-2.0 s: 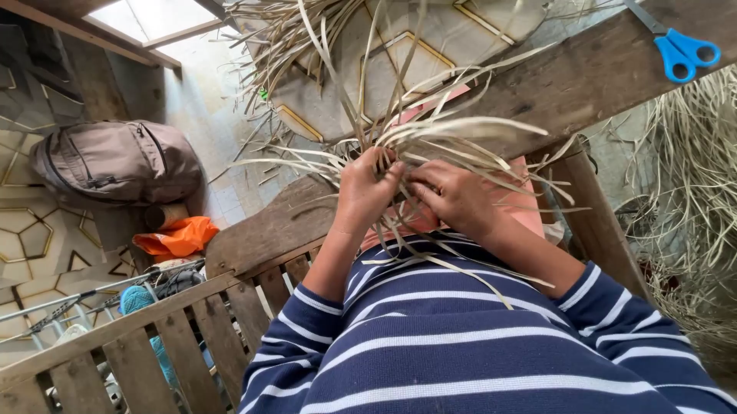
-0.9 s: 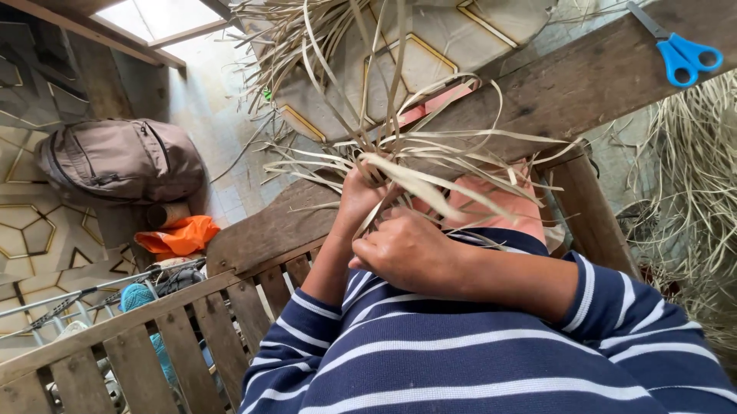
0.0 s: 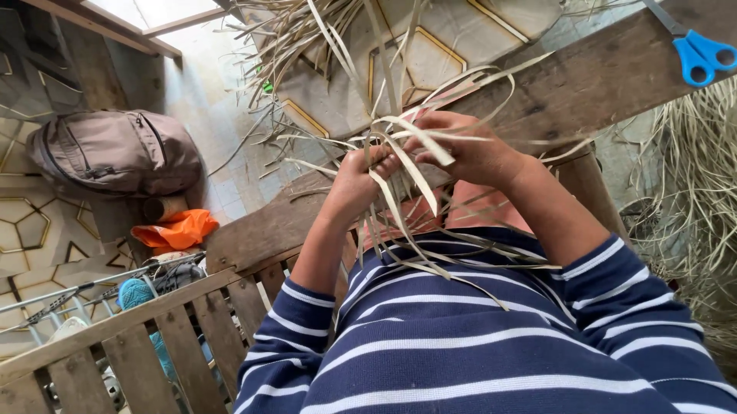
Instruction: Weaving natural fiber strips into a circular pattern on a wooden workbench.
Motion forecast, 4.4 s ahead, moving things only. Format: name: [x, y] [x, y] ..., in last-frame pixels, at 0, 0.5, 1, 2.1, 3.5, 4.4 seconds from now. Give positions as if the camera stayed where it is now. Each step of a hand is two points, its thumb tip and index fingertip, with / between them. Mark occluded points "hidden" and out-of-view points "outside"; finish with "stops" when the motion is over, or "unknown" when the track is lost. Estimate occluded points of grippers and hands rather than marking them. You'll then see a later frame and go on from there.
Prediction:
left hand: [397, 161]/[398, 173] [405, 162]/[408, 163] [403, 168]/[393, 180] [418, 164]/[412, 156] [380, 178]/[384, 173] [380, 167]/[391, 165]
right hand: [410, 159]/[403, 150] [413, 162]/[405, 155] [396, 148]/[400, 146] [411, 154]/[415, 155] [391, 175]/[390, 166] [398, 163]/[402, 158]

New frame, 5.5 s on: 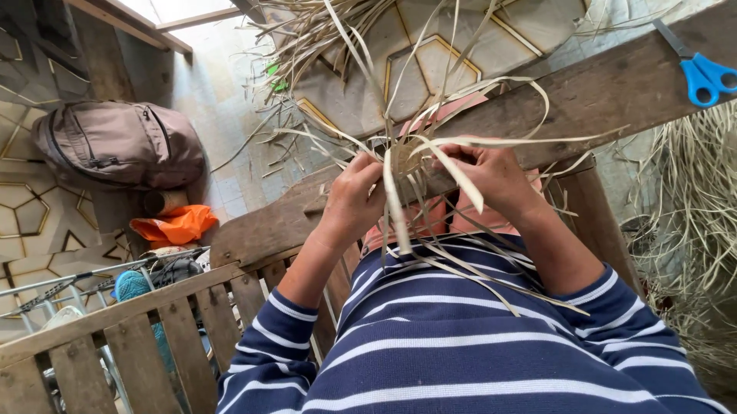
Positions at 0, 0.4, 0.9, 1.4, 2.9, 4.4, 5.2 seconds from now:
small woven fiber basket with long loose strips: [403, 163] [407, 169] [416, 172] [421, 168] [420, 174] [430, 161] [463, 156]
left hand: [388, 178]/[386, 181] [413, 185]/[408, 182] [419, 196]/[417, 195] [418, 188]/[418, 182] [418, 193]/[417, 176] [429, 173]/[418, 172] [457, 157]/[462, 152]
right hand: [439, 164]/[438, 166] [417, 176]/[413, 147] [425, 190]/[417, 160] [437, 172]/[458, 139] [427, 192]/[421, 176] [378, 275]/[362, 223] [473, 187]/[462, 174]

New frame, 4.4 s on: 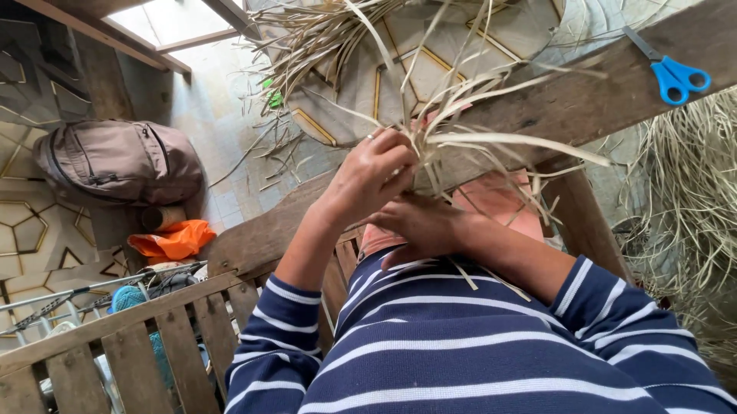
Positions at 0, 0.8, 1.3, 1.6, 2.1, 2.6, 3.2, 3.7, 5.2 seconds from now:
small woven fiber basket with long loose strips: [419, 159] [451, 154] [461, 169] [467, 183] [454, 198] [438, 143] [429, 152] [435, 161] [421, 159]
left hand: [418, 169]/[408, 169] [445, 155]/[449, 149] [474, 198]/[473, 195] [482, 214]/[481, 215] [475, 230]/[470, 236] [438, 142]/[442, 140] [431, 151]/[431, 145] [432, 163]/[434, 157] [420, 168]/[423, 169]
right hand: [373, 272]/[356, 221] [462, 183]/[451, 171] [473, 273]/[453, 260] [466, 116]/[488, 117] [441, 62]/[418, 67] [532, 131]/[532, 89] [448, 185]/[441, 179] [434, 188]/[435, 190] [423, 152]/[420, 129]

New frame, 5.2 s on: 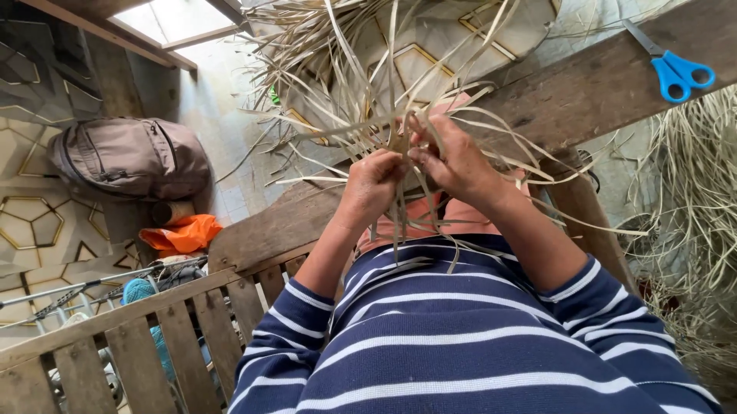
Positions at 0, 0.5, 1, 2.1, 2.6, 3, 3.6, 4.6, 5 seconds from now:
small woven fiber basket with long loose strips: [407, 161] [404, 164] [406, 166] [402, 171] [396, 177] [396, 180] [395, 174] [390, 182] [398, 181]
left hand: [408, 169]/[409, 171] [407, 178]/[403, 173] [403, 178]/[407, 170] [405, 178]/[400, 179] [394, 174]/[395, 168] [393, 176]/[393, 168] [402, 195]/[395, 186] [389, 180]/[384, 178] [393, 186]/[382, 186]
right hand: [408, 154]/[404, 131] [396, 151]/[405, 149] [411, 194]/[408, 189] [441, 166]/[448, 162] [399, 163]/[395, 152] [393, 171]/[391, 153] [391, 161]/[395, 149] [399, 204]/[399, 203] [408, 160]/[408, 158]

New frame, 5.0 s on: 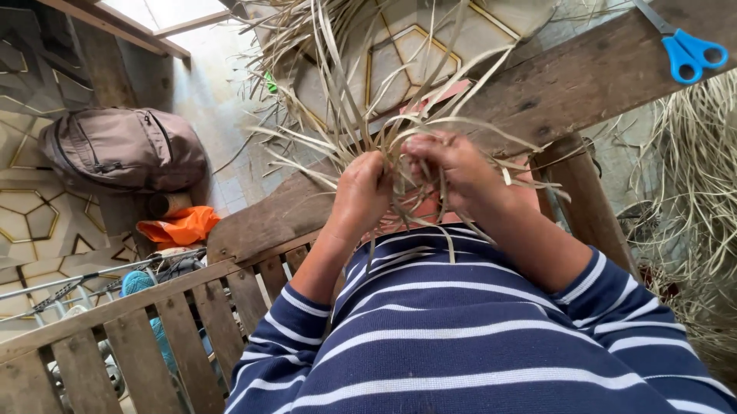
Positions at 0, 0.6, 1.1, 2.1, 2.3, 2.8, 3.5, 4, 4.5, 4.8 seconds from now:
small woven fiber basket with long loose strips: [398, 169] [394, 168] [388, 163] [387, 170] [385, 173] [386, 167] [380, 168] [375, 162] [381, 169] [367, 154]
left hand: [393, 174]/[383, 174] [392, 170]/[390, 159] [402, 188]/[395, 175] [382, 173]/[390, 163] [385, 172]/[384, 170] [392, 176]/[387, 175] [383, 180]/[383, 178] [394, 169]/[386, 164] [386, 168]/[382, 163] [366, 149]/[368, 150]
right hand: [410, 146]/[409, 144] [390, 157]/[406, 163] [389, 153]/[393, 145] [409, 179]/[420, 172] [396, 187]/[411, 183] [415, 147]/[418, 132] [392, 168]/[395, 171] [405, 146]/[409, 142] [396, 190]/[397, 185] [484, 125]/[512, 70]

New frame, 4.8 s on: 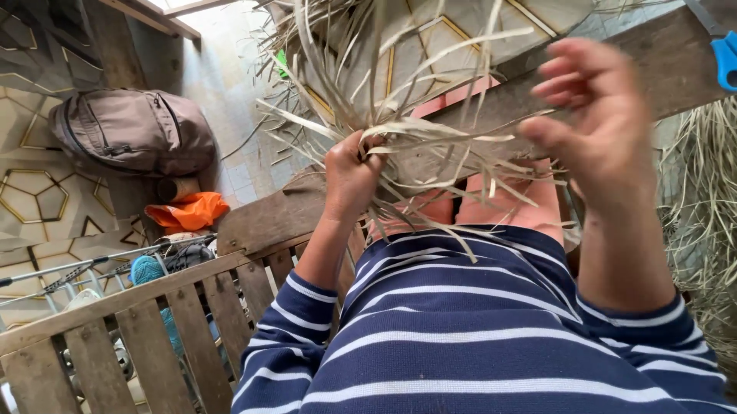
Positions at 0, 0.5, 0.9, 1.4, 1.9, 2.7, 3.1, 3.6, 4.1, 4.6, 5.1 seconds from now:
small woven fiber basket with long loose strips: [386, 155] [406, 159] [402, 166] [398, 170] [383, 164] [402, 162] [444, 147] [451, 145] [426, 135] [428, 151] [408, 166]
left hand: [385, 150]/[388, 151] [411, 142]/[411, 140] [293, 57]/[300, 66] [408, 164]/[399, 158] [376, 150]/[372, 148] [405, 164]/[407, 154] [469, 164]/[474, 162] [473, 163]/[459, 162] [441, 125]/[436, 135] [431, 157]/[422, 144] [393, 162]/[398, 156]
right hand: [520, 137]/[553, 79] [428, 187]/[437, 176] [444, 197]/[448, 201] [407, 201]/[412, 192] [414, 189]/[410, 187] [445, 138]/[449, 149] [480, 187]/[476, 185] [482, 136]/[499, 120] [455, 142]/[458, 128] [437, 155]/[429, 131] [416, 157]/[412, 149]

